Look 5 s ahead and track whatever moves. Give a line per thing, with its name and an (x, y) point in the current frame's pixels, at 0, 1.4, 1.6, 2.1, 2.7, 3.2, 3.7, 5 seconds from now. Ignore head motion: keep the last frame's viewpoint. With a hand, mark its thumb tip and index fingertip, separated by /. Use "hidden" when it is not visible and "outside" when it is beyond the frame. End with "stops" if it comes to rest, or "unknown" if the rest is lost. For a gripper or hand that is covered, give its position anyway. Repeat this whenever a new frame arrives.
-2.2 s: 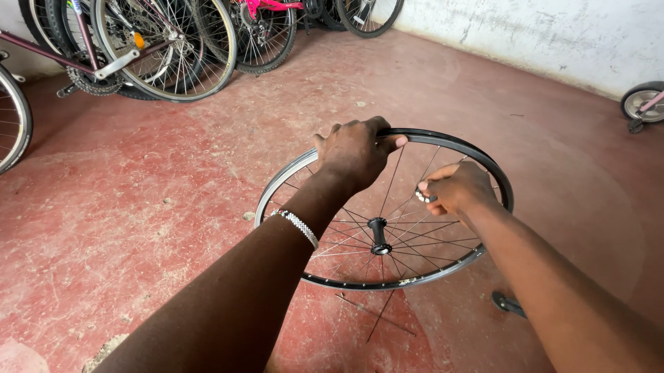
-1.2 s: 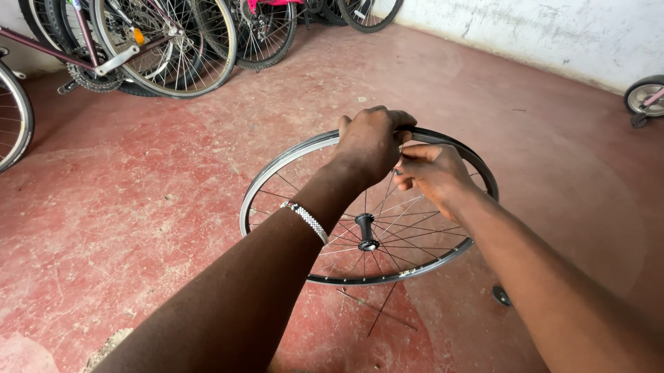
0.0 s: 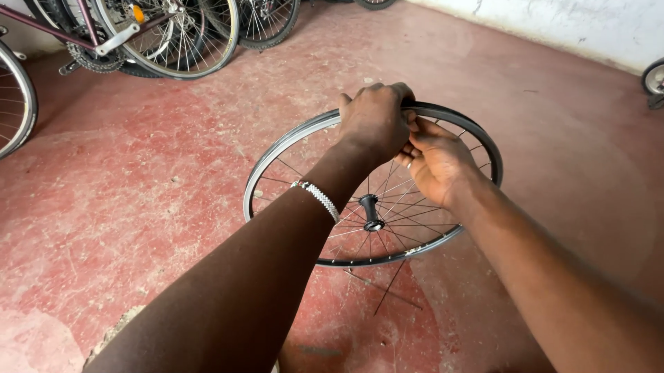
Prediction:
left hand: (403, 119)/(414, 105) (406, 149)/(424, 127) (405, 153)/(421, 128) (407, 141)/(419, 119) (408, 134)/(421, 121) (397, 140)/(403, 117) (407, 126)/(384, 115) (408, 135)/(410, 121)
right hand: (410, 127)/(407, 115) (411, 137)/(411, 129) (410, 147)/(407, 135) (408, 141)/(405, 140) (403, 148)/(403, 156) (396, 156)/(392, 149) (394, 155)/(379, 144) (405, 149)/(426, 158)

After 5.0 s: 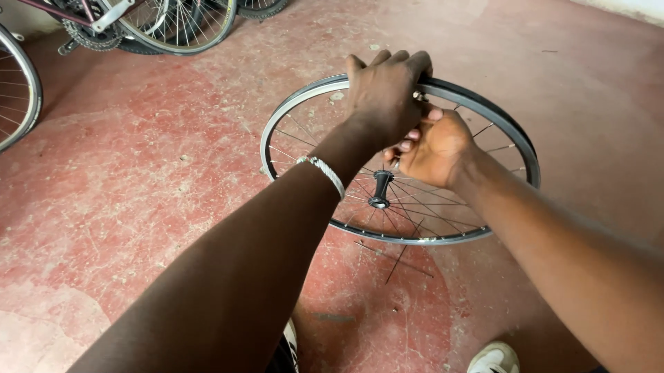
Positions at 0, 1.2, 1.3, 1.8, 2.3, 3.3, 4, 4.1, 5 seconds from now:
left hand: (417, 98)/(419, 83) (420, 111)/(435, 89) (420, 109)/(433, 93) (438, 108)/(423, 85) (440, 96)/(415, 71) (436, 110)/(422, 86) (426, 105)/(440, 89) (419, 105)/(435, 98) (422, 80)/(407, 79)
right hand: (414, 112)/(437, 120) (416, 115)/(436, 120) (412, 106)/(440, 122) (410, 113)/(432, 121) (401, 113)/(417, 119) (404, 103)/(413, 119) (417, 110)/(421, 110) (417, 117)/(431, 121) (387, 115)/(403, 123)

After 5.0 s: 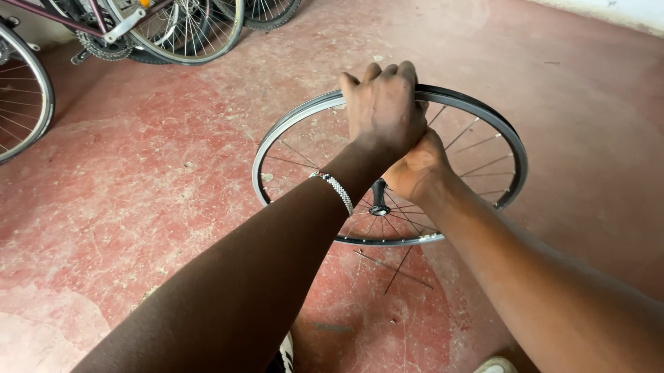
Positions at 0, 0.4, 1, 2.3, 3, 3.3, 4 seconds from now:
left hand: (420, 96)/(405, 95) (410, 116)/(427, 101) (413, 100)/(406, 88) (419, 123)/(407, 91) (420, 132)/(432, 97) (423, 129)/(428, 93) (424, 120)/(420, 95)
right hand: (385, 129)/(401, 137) (403, 126)/(425, 130) (413, 121)/(422, 128) (395, 111)/(405, 125) (419, 113)/(433, 126) (417, 115)/(430, 129) (406, 117)/(418, 133)

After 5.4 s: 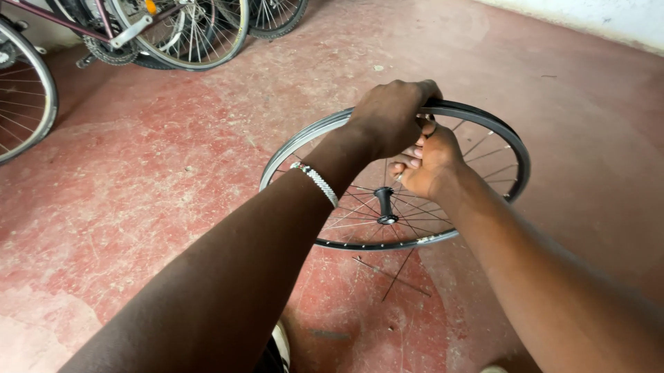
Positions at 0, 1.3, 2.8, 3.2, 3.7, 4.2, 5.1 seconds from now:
left hand: (426, 129)/(432, 108) (418, 127)/(403, 120) (413, 131)/(428, 112) (415, 129)/(422, 110) (422, 134)/(430, 114) (410, 129)/(418, 109) (433, 130)/(443, 118)
right hand: (428, 118)/(426, 123) (420, 134)/(421, 125) (413, 136)/(418, 137) (440, 125)/(424, 132) (425, 124)/(425, 146) (439, 115)/(413, 134) (436, 135)/(418, 145)

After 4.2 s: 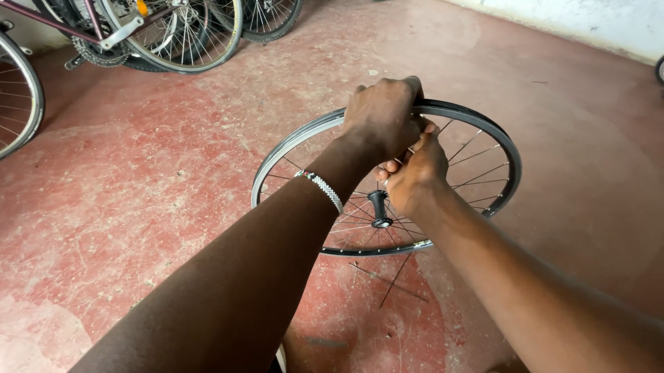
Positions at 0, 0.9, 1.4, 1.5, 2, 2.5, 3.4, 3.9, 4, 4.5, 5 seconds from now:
black and silver spoked bicycle wheel without tire: (380, 204) (385, 207) (382, 204) (382, 204) (382, 204) (381, 204) (379, 202) (384, 197) (384, 197) (390, 201) (393, 194)
small round metal spoke wrench: hidden hidden (422, 140) (419, 139) (423, 131) (411, 160) hidden hidden hidden hidden hidden
left hand: (408, 130)/(416, 110) (432, 131)/(441, 118) (416, 128)/(423, 110) (419, 126)/(421, 110) (418, 124)/(428, 111) (410, 126)/(418, 118) (423, 112)/(420, 106) (425, 108)/(422, 104) (426, 108)/(423, 103) (424, 115)/(424, 110) (418, 118)/(420, 109)
right hand: (437, 115)/(412, 134) (434, 136)/(416, 145) (429, 128)/(419, 134) (423, 128)/(418, 131) (434, 122)/(422, 127) (424, 147)/(417, 148) (411, 123)/(423, 120) (415, 120)/(417, 113) (414, 120)/(418, 112) (415, 128)/(420, 118) (412, 126)/(415, 120)

